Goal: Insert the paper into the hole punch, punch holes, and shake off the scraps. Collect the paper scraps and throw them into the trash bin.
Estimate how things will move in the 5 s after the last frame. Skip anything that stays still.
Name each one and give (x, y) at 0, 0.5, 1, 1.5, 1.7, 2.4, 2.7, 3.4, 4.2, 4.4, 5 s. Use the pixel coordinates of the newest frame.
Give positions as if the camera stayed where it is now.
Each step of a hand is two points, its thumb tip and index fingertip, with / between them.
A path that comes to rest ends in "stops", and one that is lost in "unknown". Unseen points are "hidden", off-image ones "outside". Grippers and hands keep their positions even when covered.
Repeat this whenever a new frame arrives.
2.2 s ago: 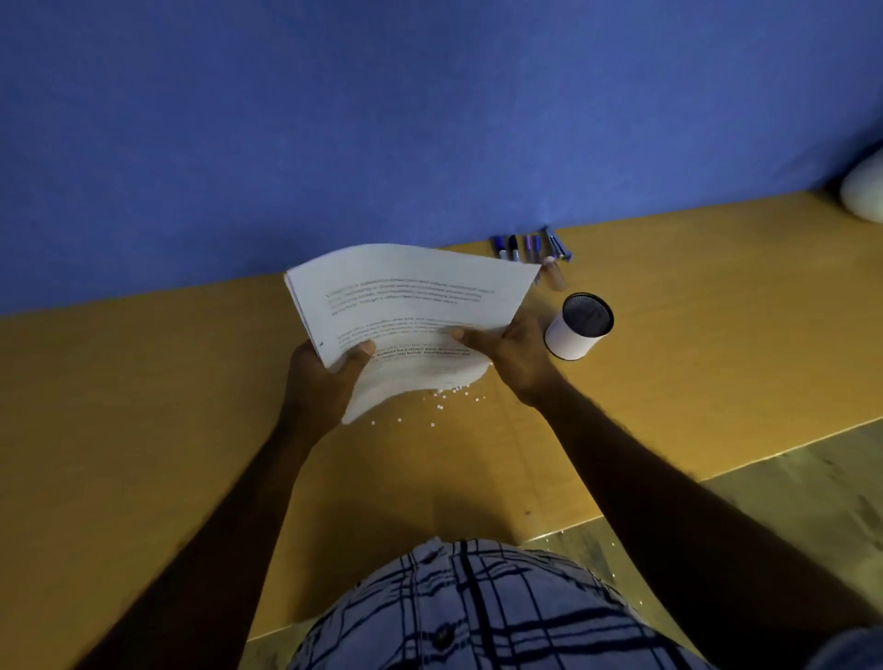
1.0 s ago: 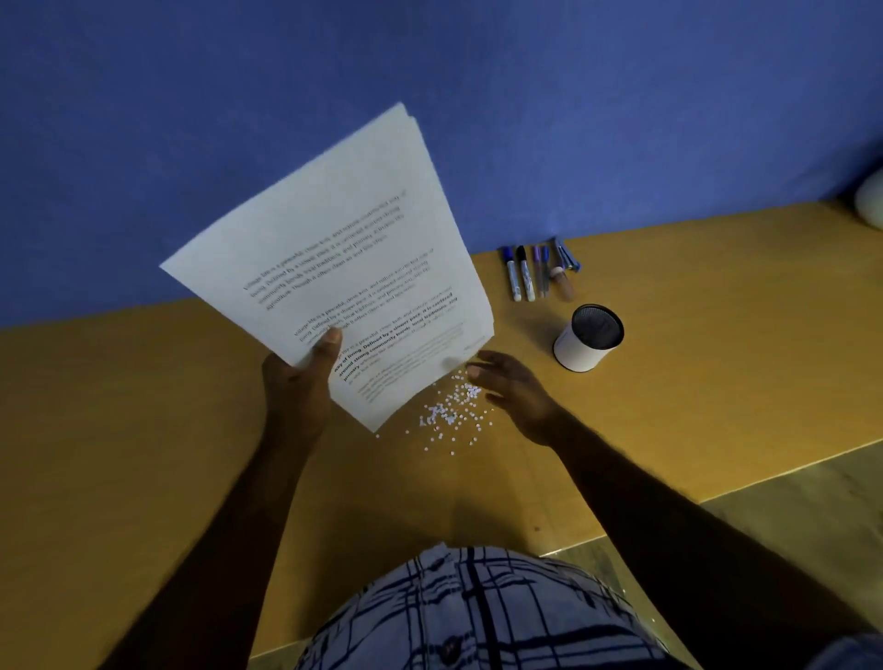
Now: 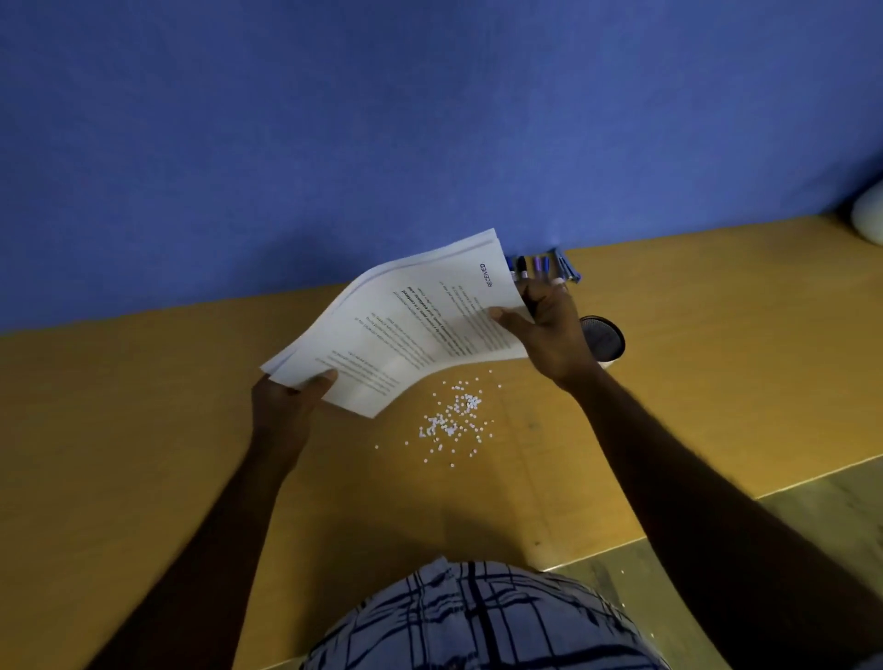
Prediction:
stack of printed white paper: (403, 321) (415, 358) (413, 340) (392, 370) (366, 359) (265, 445) (255, 448) (258, 450) (251, 450) stops
small white paper scraps: (455, 417) (455, 417) (455, 417) (455, 417) (455, 417) (455, 417) (455, 417) (455, 417) (455, 417) (446, 420) (394, 448)
left hand: (335, 375)/(318, 347) (347, 376)/(333, 358) (345, 366)/(331, 349) (291, 351)/(244, 347) (292, 420)/(292, 423) (188, 474)/(187, 464) (177, 472)/(177, 453) (204, 477)/(154, 466) (389, 450)/(358, 418) stops
right hand: (494, 306)/(494, 302) (490, 345)/(488, 330) (492, 331)/(487, 313) (472, 353)/(467, 339) (441, 383)/(439, 363) (314, 493)/(344, 455) (313, 499)/(318, 475) (336, 490)/(350, 459) (472, 374)/(500, 343) (449, 387)/(481, 348) (398, 464)/(408, 410)

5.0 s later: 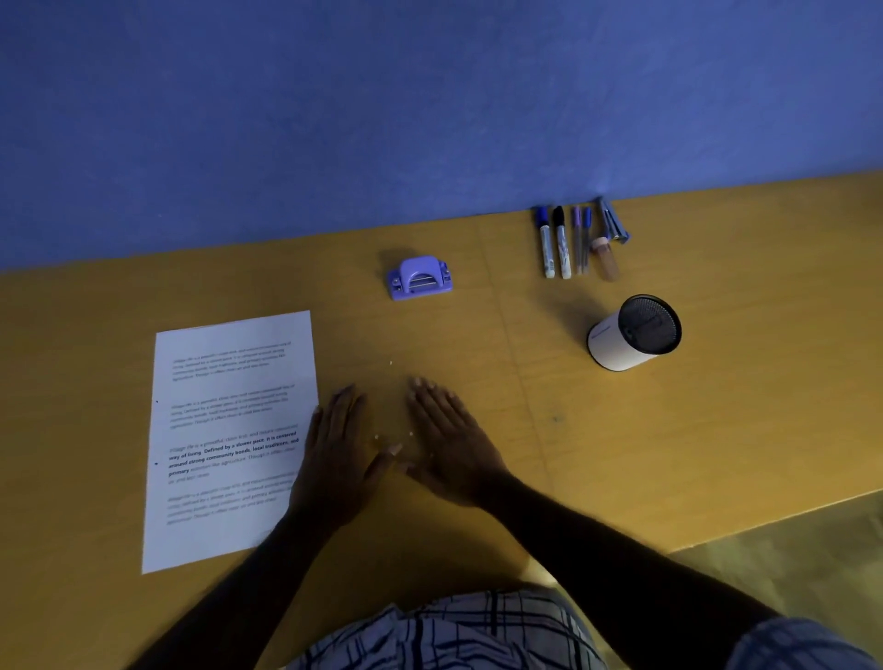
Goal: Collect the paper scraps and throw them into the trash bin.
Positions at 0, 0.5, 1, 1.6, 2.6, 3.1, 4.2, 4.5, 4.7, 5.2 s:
small white paper scraps: (397, 443) (456, 444) (442, 425) (445, 426) (416, 417) hidden (421, 427) stops
left hand: (393, 444)/(361, 399) (376, 462)/(342, 420) (403, 486)/(369, 436) (403, 476)/(390, 419) (328, 475)/(311, 418) (331, 474)/(309, 419) (388, 455)/(386, 407) (400, 471)/(406, 419) (381, 466)/(381, 410) (374, 466)/(368, 416)
right hand: (401, 462)/(414, 397) (398, 399)/(393, 349) (467, 450)/(467, 399) (440, 472)/(506, 427) (381, 437)/(441, 393) (366, 451)/(396, 396) (421, 466)/(447, 413) (417, 440)/(426, 392) (411, 448)/(412, 406) (423, 467)/(409, 435)

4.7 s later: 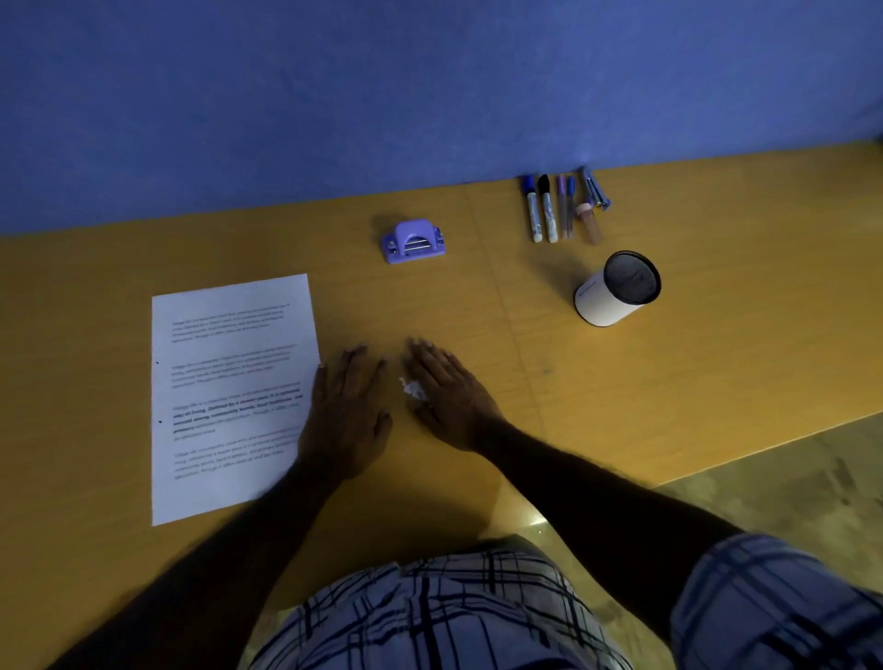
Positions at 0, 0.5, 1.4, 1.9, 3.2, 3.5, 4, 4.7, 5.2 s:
small white paper scraps: (413, 390) (416, 387) (435, 383) (574, 302) hidden (424, 396) stops
left hand: (385, 414)/(381, 363) (378, 414)/(369, 370) (422, 412)/(415, 366) (508, 379)/(502, 339) (478, 373)/(467, 348) (436, 387)/(422, 360) (409, 415)/(390, 382) (394, 428)/(380, 393) (390, 427)/(377, 394)
right hand: (412, 399)/(411, 361) (424, 415)/(409, 387) (464, 377)/(459, 368) (599, 311)/(594, 298) (663, 261)/(649, 248) (648, 256)/(624, 245) (487, 366)/(512, 319) (443, 406)/(435, 384) (484, 439)/(486, 413)

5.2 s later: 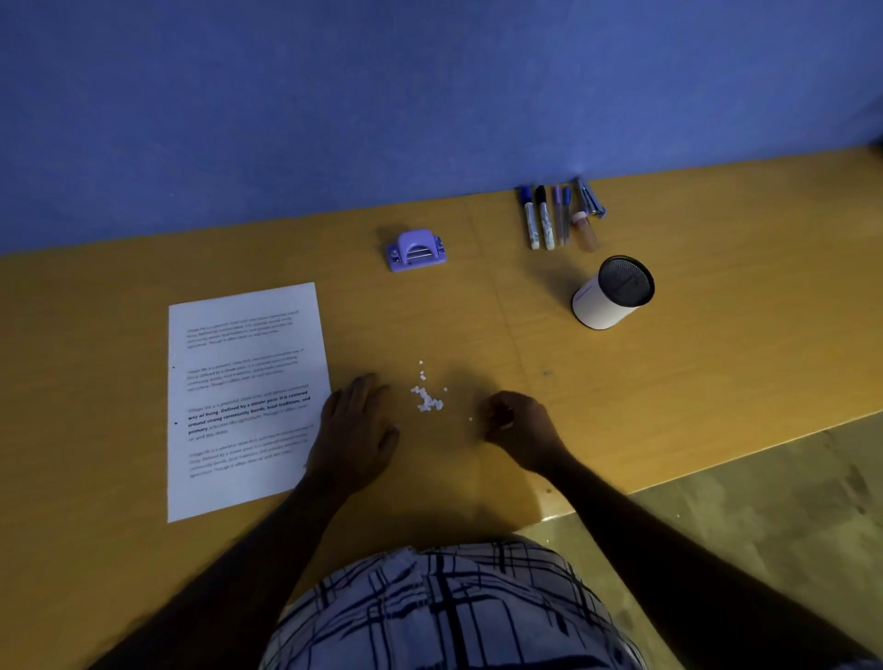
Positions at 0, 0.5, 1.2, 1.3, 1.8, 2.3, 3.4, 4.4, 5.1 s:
small white paper scraps: (428, 399) (419, 395) (415, 379) (417, 381) (417, 381) (417, 377) (498, 345) hidden (425, 379)
left hand: (394, 426)/(382, 395) (394, 435)/(384, 401) (389, 432)/(378, 399) (386, 430)/(376, 397) (389, 423)/(376, 393) (393, 418)/(381, 387) (425, 408)/(412, 381) (490, 375)/(476, 351) (445, 372)/(430, 350)
right hand: (486, 438)/(487, 414) (425, 393)/(426, 371) (418, 381)/(426, 371) (440, 370)/(440, 362) (442, 360)/(433, 346) (424, 403)/(415, 382) (502, 348)/(500, 337) (646, 273)/(636, 272) (647, 270)/(631, 263)

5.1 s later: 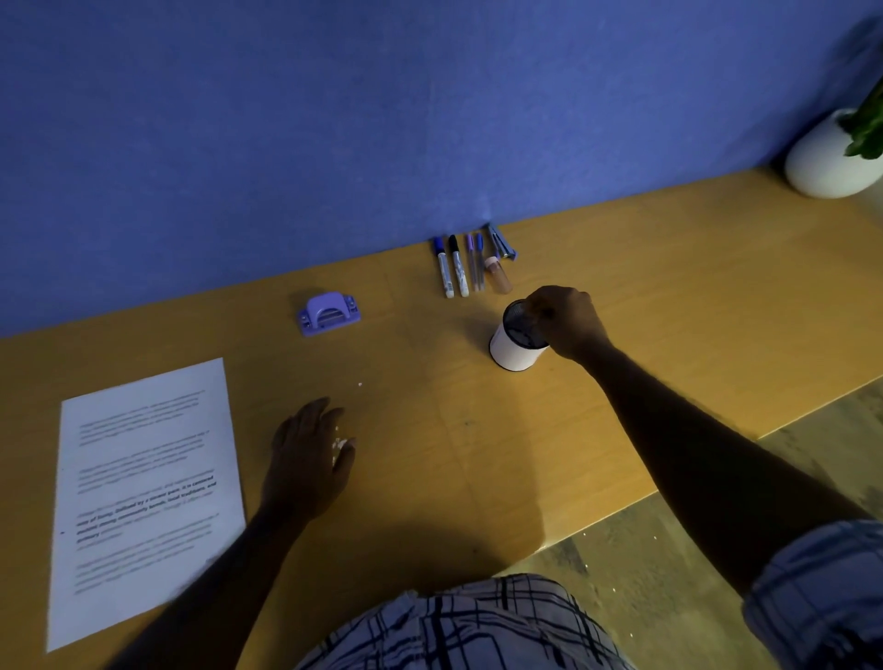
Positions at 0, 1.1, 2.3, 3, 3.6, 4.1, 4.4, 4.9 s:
small white paper scraps: (338, 445) (338, 445) (337, 457) (345, 460) stops
left hand: (350, 440)/(340, 416) (310, 479)/(299, 453) (302, 488)/(292, 451) (329, 499)/(330, 451) (335, 477)/(337, 457) (333, 472)/(334, 465) (334, 467)/(334, 468) (332, 431)/(334, 432)
right hand: (543, 313)/(529, 307) (368, 426)/(373, 375) (336, 492)/(333, 427) (355, 498)/(365, 435) (354, 470)/(348, 448) (346, 464)/(347, 457) (350, 462)/(354, 455) (361, 436)/(358, 451)

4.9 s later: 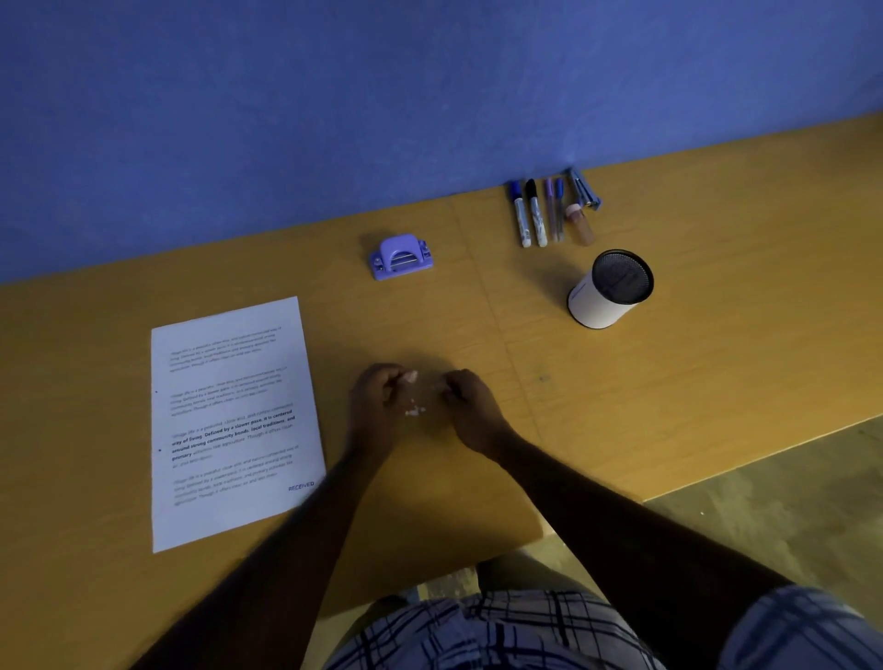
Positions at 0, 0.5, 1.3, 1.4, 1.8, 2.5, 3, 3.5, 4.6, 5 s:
left hand: (410, 374)/(411, 376) (537, 304)/(547, 309) (616, 255)/(621, 256) (619, 251)/(622, 253) (622, 263)/(614, 264) (613, 263)/(609, 261) (589, 268)/(604, 241) (439, 366)/(445, 333) (402, 450)/(401, 404) (402, 446)/(400, 403)
right hand: (438, 383)/(433, 397) (555, 321)/(541, 326) (644, 263)/(632, 261) (639, 265)/(631, 263) (634, 270)/(629, 269) (631, 263)/(626, 255) (656, 250)/(636, 241) (530, 315)/(495, 336) (424, 445)/(415, 399) (424, 435)/(416, 397)

